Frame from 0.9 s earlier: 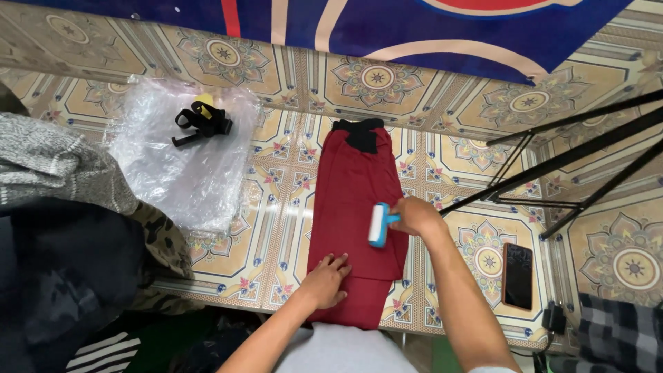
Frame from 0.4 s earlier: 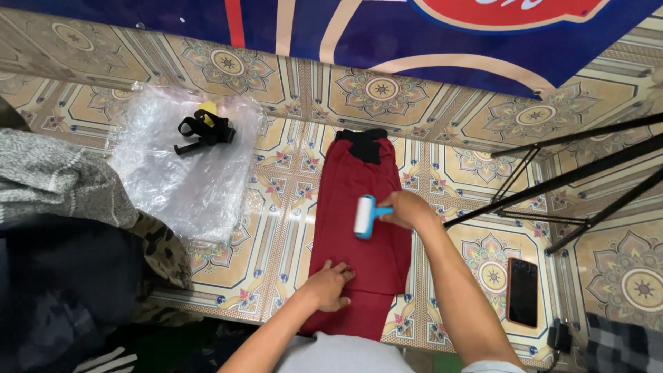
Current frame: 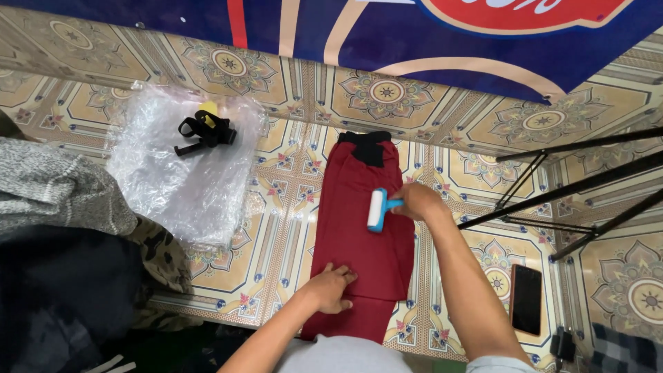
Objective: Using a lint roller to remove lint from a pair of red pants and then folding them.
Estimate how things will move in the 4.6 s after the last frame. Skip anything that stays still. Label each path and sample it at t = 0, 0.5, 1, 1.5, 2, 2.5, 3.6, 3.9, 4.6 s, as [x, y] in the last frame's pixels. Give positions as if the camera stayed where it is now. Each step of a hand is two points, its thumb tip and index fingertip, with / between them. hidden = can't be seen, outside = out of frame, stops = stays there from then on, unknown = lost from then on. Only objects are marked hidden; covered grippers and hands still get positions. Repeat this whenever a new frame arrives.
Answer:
blue and white lint roller: [381, 208] [374, 190] [383, 189] [385, 282] [391, 277] [386, 254] [362, 242] [333, 267] [330, 234]
left hand: [352, 305]/[355, 274] [353, 304]/[356, 272] [354, 305]/[356, 275] [356, 321]/[359, 285] [354, 324]/[360, 284] [352, 325]/[359, 285] [339, 320]/[350, 292] [338, 328]/[341, 295] [329, 322]/[336, 295]
right hand: [392, 213]/[392, 208] [389, 194]/[387, 189] [392, 194]/[400, 187] [394, 288]/[403, 296] [390, 290]/[396, 297] [397, 272]/[400, 274] [370, 253]/[380, 264] [338, 282]/[340, 295] [329, 250]/[333, 257]

